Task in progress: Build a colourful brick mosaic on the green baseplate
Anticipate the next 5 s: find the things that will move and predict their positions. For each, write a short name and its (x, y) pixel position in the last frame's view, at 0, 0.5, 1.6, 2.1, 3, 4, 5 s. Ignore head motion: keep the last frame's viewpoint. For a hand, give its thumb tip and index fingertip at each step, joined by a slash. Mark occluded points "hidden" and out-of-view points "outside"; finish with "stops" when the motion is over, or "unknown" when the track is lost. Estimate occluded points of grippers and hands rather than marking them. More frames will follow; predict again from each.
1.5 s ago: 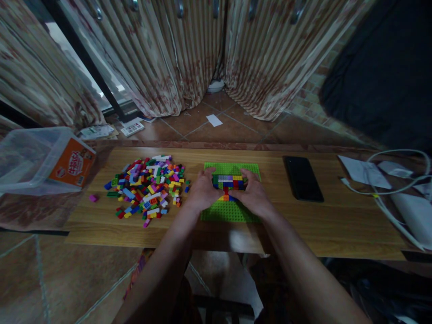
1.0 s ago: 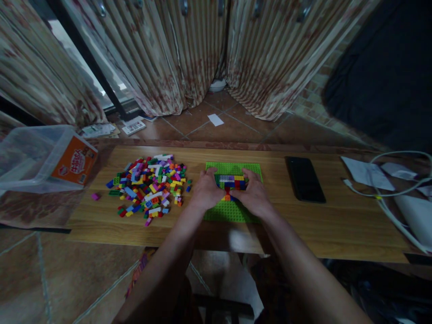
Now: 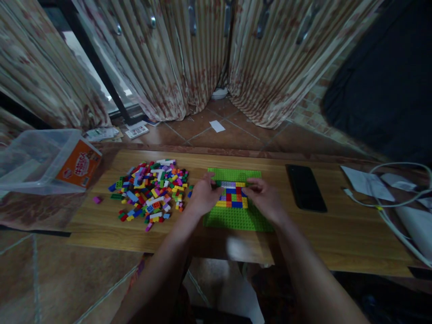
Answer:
left hand: (220, 189)/(215, 175) (220, 194)/(216, 180) (186, 174)/(188, 167) (187, 174)/(189, 167) (212, 191)/(215, 179) (205, 187)/(208, 176) unknown
right hand: (244, 188)/(246, 181) (239, 194)/(243, 186) (222, 199)/(225, 198) (230, 188)/(231, 190) (237, 185)/(234, 180) (228, 190)/(224, 183) (226, 190)/(226, 186)

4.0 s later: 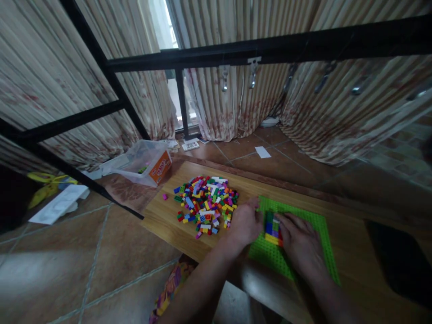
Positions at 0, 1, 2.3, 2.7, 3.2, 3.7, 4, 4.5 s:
long dark blue brick: (177, 190) hidden (244, 206) (265, 215) (298, 213) (287, 215) (284, 221) (285, 221)
right hand: (283, 224)/(276, 215) (281, 224)/(278, 219) (283, 220)/(278, 216) (286, 220)/(280, 210) (301, 216)/(294, 209) (293, 218)/(286, 212) (288, 222)/(281, 218) (283, 223)/(280, 218)

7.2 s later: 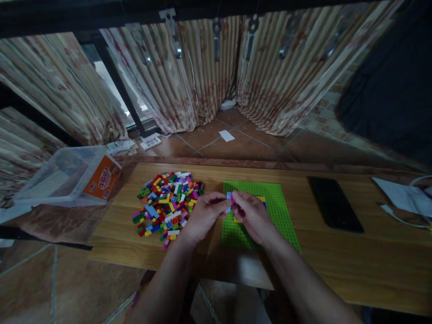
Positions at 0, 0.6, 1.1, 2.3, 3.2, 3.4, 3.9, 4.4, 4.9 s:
small light blue brick: (229, 195) (184, 181) hidden hidden hidden hidden hidden hidden hidden
small pink brick: (233, 195) (217, 210) hidden hidden hidden hidden hidden hidden hidden
pink, orange and yellow brick piece: hidden hidden hidden hidden (186, 211) (191, 205) (191, 204) (182, 203) (185, 204)
left hand: (237, 202)/(233, 204) (192, 184)/(187, 188) (164, 193)/(168, 194) (166, 198)/(171, 195) (173, 198)/(177, 202) (186, 204)/(188, 209) (194, 206)/(192, 210) (184, 203)/(182, 210) (185, 204)/(185, 208)
right hand: (233, 192)/(233, 202) (215, 200)/(217, 205) (200, 208)/(199, 202) (191, 220)/(185, 214) (186, 216)/(188, 210) (190, 211)/(192, 203) (192, 205)/(195, 205) (191, 210)/(191, 210) (188, 207)/(189, 205)

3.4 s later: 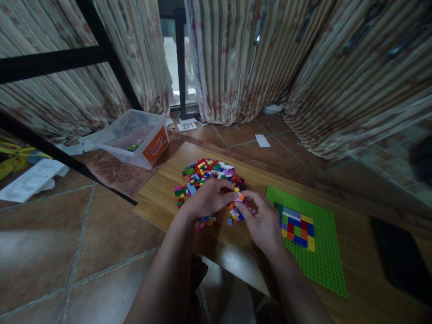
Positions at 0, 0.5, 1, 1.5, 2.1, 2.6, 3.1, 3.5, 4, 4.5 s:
pink, orange and yellow brick piece: (240, 197) (243, 196) (232, 192) (234, 194) (243, 195) hidden hidden hidden hidden hidden
left hand: (238, 194)/(236, 200) (248, 199)/(242, 203) (234, 193)/(230, 199) (236, 194)/(232, 198) (249, 201)/(242, 199) (215, 190)/(215, 194) (211, 175)/(213, 180) (205, 174)/(208, 181) stops
right hand: (238, 202)/(239, 195) (245, 197)/(243, 199) (237, 202)/(234, 201) (237, 198)/(234, 197) (244, 198)/(242, 200) (232, 204)/(228, 202) (207, 215)/(204, 210) (223, 214)/(220, 209) (210, 215)/(215, 210) (221, 214)/(221, 206)

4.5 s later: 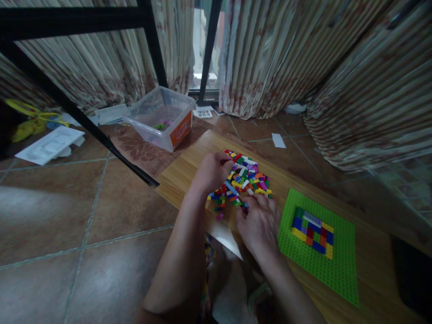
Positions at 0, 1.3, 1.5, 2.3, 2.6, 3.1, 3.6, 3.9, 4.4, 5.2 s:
green, white and pink brick piece: hidden (261, 193) (265, 196) (277, 196) (274, 197) (272, 199) hidden hidden hidden hidden
small white and purple brick piece: hidden hidden hidden hidden hidden hidden hidden (264, 188) (266, 183) (272, 196)
left hand: (232, 163)/(233, 169) (258, 186)/(252, 191) (267, 195)/(264, 196) (282, 197)/(273, 195) (278, 199)/(272, 198) (267, 194)/(265, 193) (246, 187)/(252, 182) (271, 199)/(265, 185) (270, 192)/(264, 186) (279, 199)/(273, 192)
right hand: (241, 207)/(241, 199) (265, 198)/(262, 194) (268, 198)/(267, 195) (285, 194)/(276, 197) (280, 194)/(273, 200) (276, 193)/(271, 197) (258, 200)/(257, 185) (268, 192)/(263, 190) (266, 196)/(262, 195) (279, 193)/(272, 198)

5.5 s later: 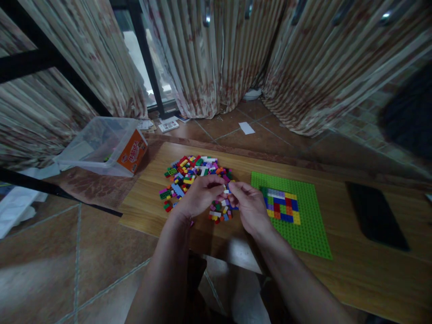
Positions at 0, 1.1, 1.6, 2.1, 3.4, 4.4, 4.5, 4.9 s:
small yellow and green brick piece: hidden hidden hidden (218, 179) (223, 185) (235, 187) (234, 187) hidden
left hand: (229, 188)/(229, 188) (194, 179)/(199, 180) (188, 186)/(192, 173) (218, 185)/(216, 173) (224, 177)/(224, 185) (234, 174)/(230, 183) (234, 175)/(231, 183) (234, 179)/(235, 186)
right hand: (228, 182)/(228, 189) (222, 193)/(219, 192) (223, 194)/(219, 194) (225, 186)/(222, 187) (227, 188)/(225, 187) (240, 183)/(236, 186) (236, 181)/(234, 187) (233, 186)/(235, 191)

